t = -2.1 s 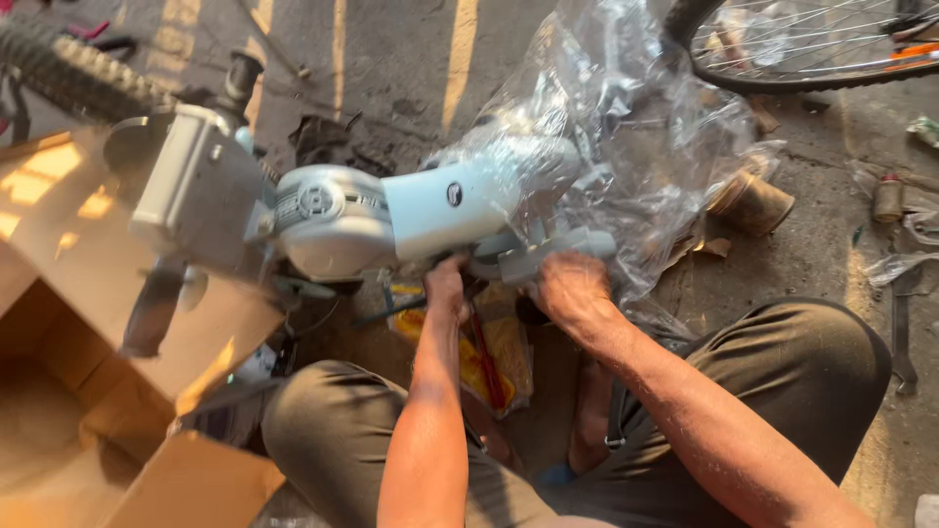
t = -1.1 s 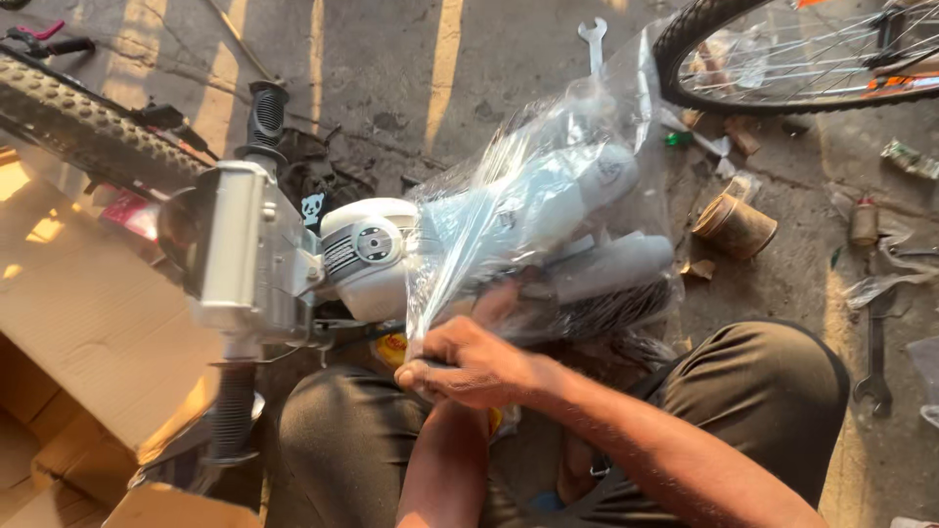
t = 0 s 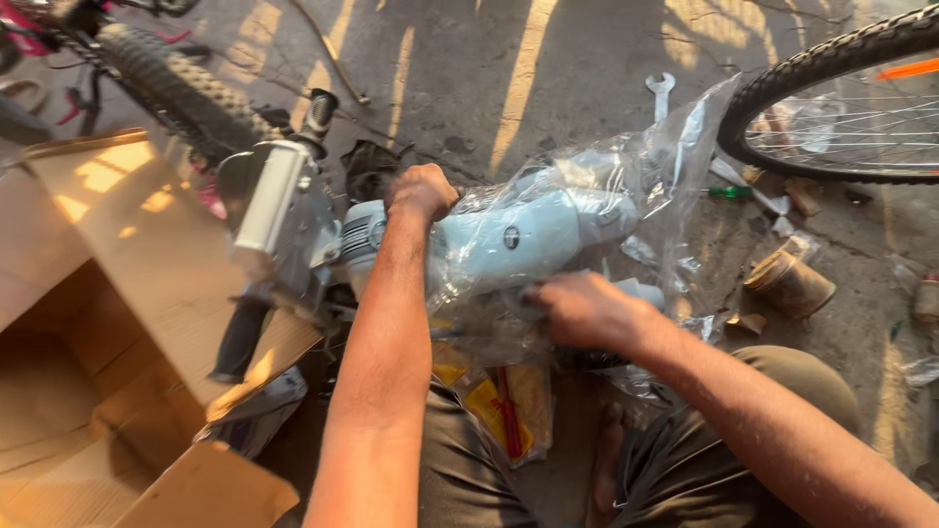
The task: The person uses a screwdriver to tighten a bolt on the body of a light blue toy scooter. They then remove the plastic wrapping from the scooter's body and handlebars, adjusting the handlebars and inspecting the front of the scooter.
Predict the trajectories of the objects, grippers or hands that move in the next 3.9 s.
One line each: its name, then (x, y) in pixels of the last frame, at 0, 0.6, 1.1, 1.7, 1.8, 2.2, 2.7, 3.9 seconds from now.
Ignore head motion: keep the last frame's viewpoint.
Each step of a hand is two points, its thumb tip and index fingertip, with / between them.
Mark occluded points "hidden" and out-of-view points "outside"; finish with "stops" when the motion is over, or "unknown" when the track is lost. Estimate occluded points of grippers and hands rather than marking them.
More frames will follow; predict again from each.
light blue toy scooter: (428, 252) (417, 268) (485, 257) (416, 270) (408, 266) (421, 266) (460, 251) (465, 263)
clear plastic bag: (565, 227) (554, 238) (603, 239) (564, 256) (563, 252) (573, 256) (584, 239) (598, 239)
left hand: (462, 187)/(434, 185) (386, 196)/(368, 198) (453, 204)/(441, 198) (310, 353)/(293, 350) (306, 336)/(290, 334) (327, 308)/(321, 301) (371, 314)/(356, 312) (488, 382)/(462, 365)
right hand: (541, 320)/(522, 294) (521, 301)/(510, 242) (596, 259)/(591, 227) (517, 316)/(521, 293) (517, 311)/(520, 288) (504, 312)/(525, 296) (475, 307)/(485, 314) (491, 184)/(467, 158)

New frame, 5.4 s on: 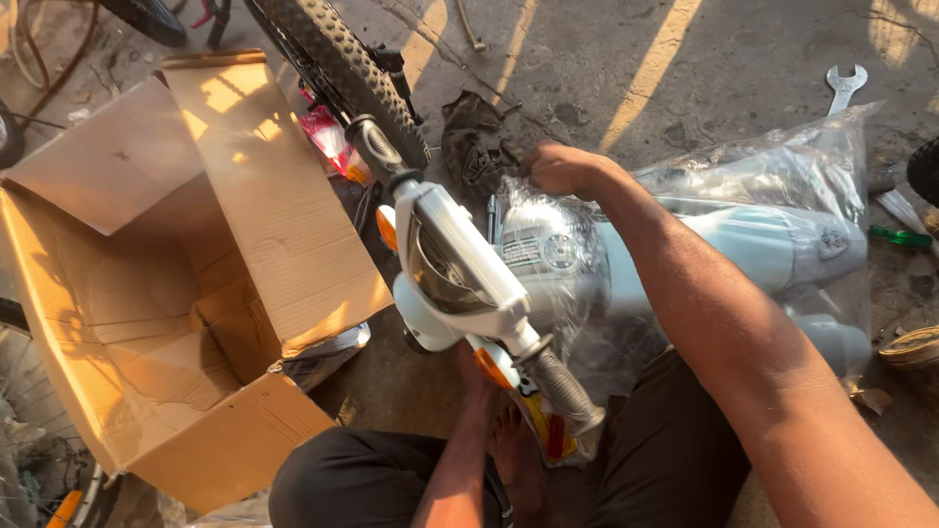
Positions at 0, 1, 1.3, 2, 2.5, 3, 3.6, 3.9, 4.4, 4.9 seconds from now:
light blue toy scooter: (572, 267) (528, 289) (520, 296) (560, 289) (560, 286) (556, 283) (560, 274) (557, 267) (558, 278) (562, 280)
clear plastic bag: (704, 242) (665, 245) (654, 252) (691, 258) (688, 257) (678, 247) (691, 246) (687, 242) (696, 269) (679, 276)
left hand: (507, 352)/(494, 345) (415, 246)/(415, 237) (462, 253)/(473, 223) (492, 244)/(497, 215) (491, 214)/(493, 201) (475, 197)/(476, 199) (480, 197)/(478, 200) (483, 198)/(481, 202) (486, 198)/(486, 199) (478, 195)/(478, 192)
right hand: (533, 184)/(522, 186) (502, 215)/(495, 203) (528, 260)/(527, 233) (589, 463)/(581, 427) (628, 436)/(719, 389) (610, 456)/(619, 453) (605, 367)/(604, 353) (537, 371)/(531, 359) (539, 378)/(526, 366) (616, 464)/(710, 424)

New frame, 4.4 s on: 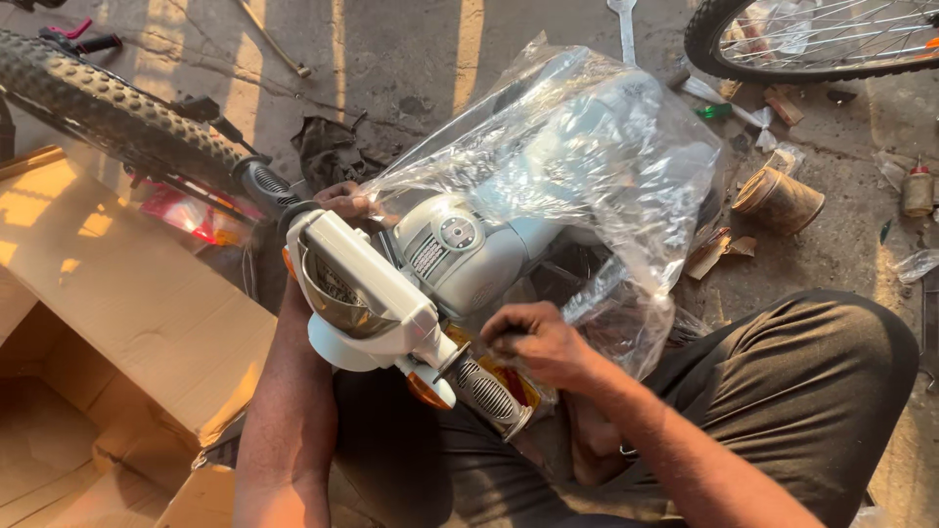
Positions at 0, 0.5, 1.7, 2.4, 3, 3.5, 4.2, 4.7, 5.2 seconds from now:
clear plastic bag: (580, 183) (561, 194) (562, 130) (572, 105) (637, 126) (669, 126) (601, 156) (588, 157) (617, 154)
left hand: (368, 201)/(368, 202) (359, 202)/(358, 200) (391, 199)/(396, 200) (349, 203)/(354, 207) (572, 293)/(532, 249) (474, 212)/(471, 232) (475, 217)/(472, 211) (476, 215)/(471, 228) (480, 221)/(474, 226)
right hand: (493, 345)/(477, 340) (591, 385)/(648, 308) (500, 209)/(487, 180) (451, 165)/(477, 185) (498, 148)/(519, 164) (490, 203)/(485, 190) (470, 175)/(479, 189) (531, 219)/(504, 177) (467, 233)/(455, 181)

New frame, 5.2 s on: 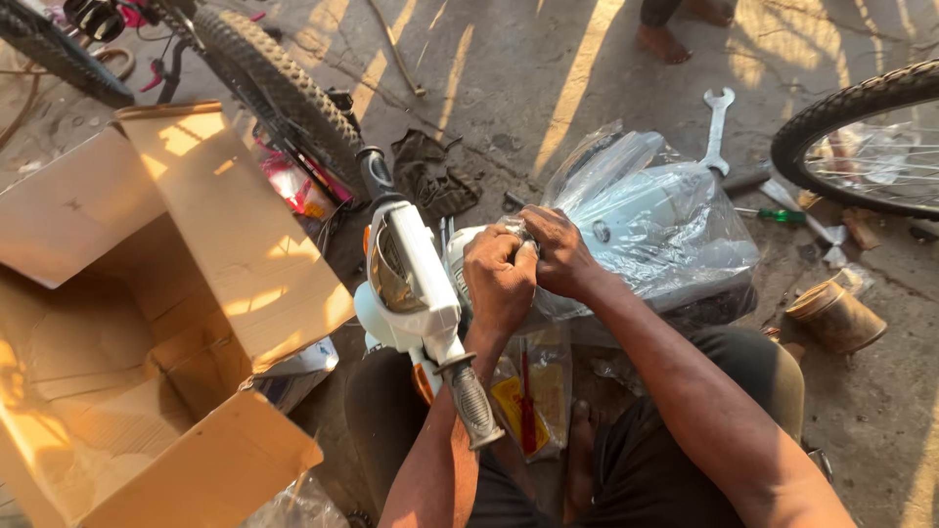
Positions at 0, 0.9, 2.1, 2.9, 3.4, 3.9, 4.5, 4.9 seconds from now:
light blue toy scooter: (514, 267) (514, 267) (514, 267) (514, 267) (514, 267) (514, 267) (405, 211) (434, 209)
clear plastic bag: (646, 220) (651, 226) (664, 230) (665, 237) (663, 274) (523, 347) stops
clear plastic bag: (301, 507) (301, 507) (301, 507) (301, 507) (301, 507) (301, 507) (301, 507) outside
left hand: (526, 247)/(520, 249) (556, 287)/(527, 260) (514, 275)/(491, 246) (526, 258)/(524, 244) (525, 295)/(492, 262) (500, 517)/(477, 497) outside outside
right hand: (512, 255)/(515, 210) (502, 207)/(514, 233) (530, 244)/(523, 217) (539, 249)/(538, 222) (588, 243)/(568, 188) (441, 370)/(440, 370) (352, 475)/(312, 447) (364, 452)/(351, 431)

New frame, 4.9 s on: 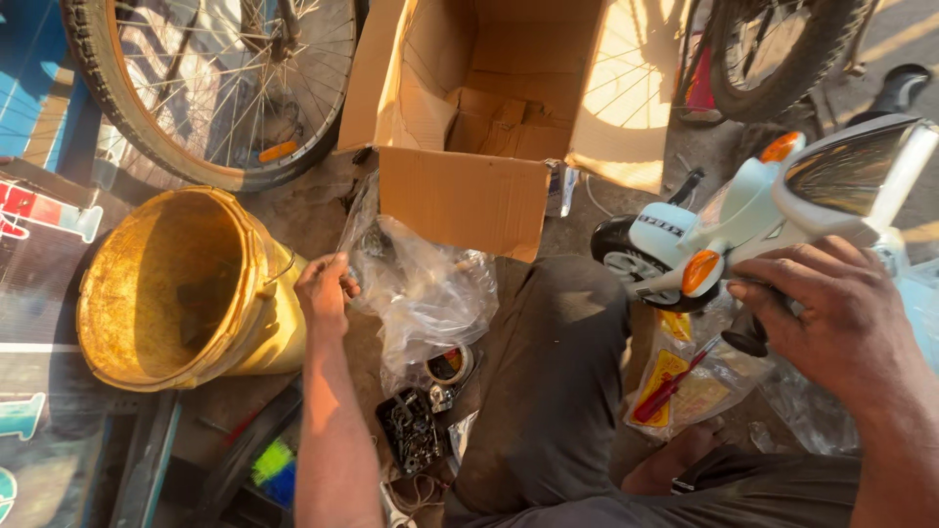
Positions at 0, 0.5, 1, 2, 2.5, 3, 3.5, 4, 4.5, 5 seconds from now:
light blue toy scooter: (858, 220) (852, 289) (883, 290) (909, 332) (909, 332) (874, 308) (865, 300) (935, 327) outside outside
clear plastic bag: (418, 293) (449, 295) (426, 95) (575, 204) (596, 79) (592, 133) (643, 115) (616, 128) (572, 133) (574, 131)
left hand: (350, 268)/(351, 269) (397, 319)/(382, 308) (361, 2)/(342, 15) (493, 152)/(470, 126) (397, 14)/(427, 45) (648, 250)/(672, 220) (672, 235)/(681, 204) (626, 220)/(624, 210) (609, 221)/(599, 216) (630, 225)/(614, 209)
right hand: (729, 294)/(740, 273) (777, 307)/(785, 293) (802, 310)/(811, 302) (606, 332)/(621, 294) (929, 334)/outside (787, 307)/(796, 283) (753, 340)/(817, 278) (856, 373)/(884, 312) outside outside

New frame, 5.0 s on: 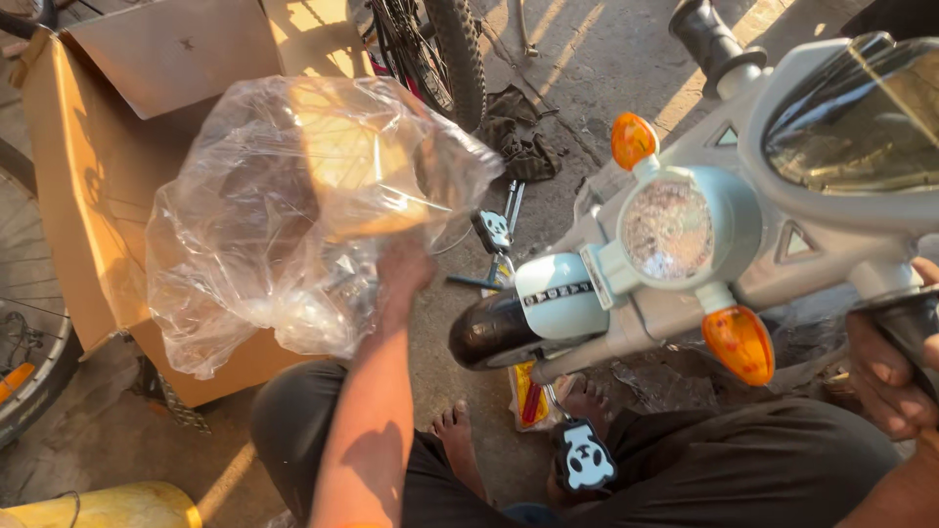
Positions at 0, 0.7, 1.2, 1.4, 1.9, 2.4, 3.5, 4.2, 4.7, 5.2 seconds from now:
light blue toy scooter: (756, 242) (713, 208) (701, 227) (695, 203) (672, 219) (685, 216) (673, 215) (679, 228) (631, 291) (609, 279)
clear plastic bag: (308, 213) (288, 193) (342, 206) (326, 209) (313, 226) (329, 207) (344, 218) (372, 285) (412, 360) (372, 318)
left hand: (432, 249)/(413, 242) (411, 247)/(397, 231) (463, 286)/(457, 275) (441, 293)/(427, 274) (423, 290)/(401, 265) (452, 340)/(392, 345) (469, 352)/(462, 357) (563, 431)/(556, 439) (442, 282)/(443, 287) (474, 283)/(468, 273)
right hand: (938, 309)/(876, 312) (820, 301)/(789, 293) (864, 296)/(797, 286) (857, 272)/(792, 258) (786, 299)/(743, 247) (778, 279)/(751, 275) (761, 256)/(729, 255) (777, 267)/(754, 273) (627, 414)/(598, 329) (580, 416)/(562, 349)

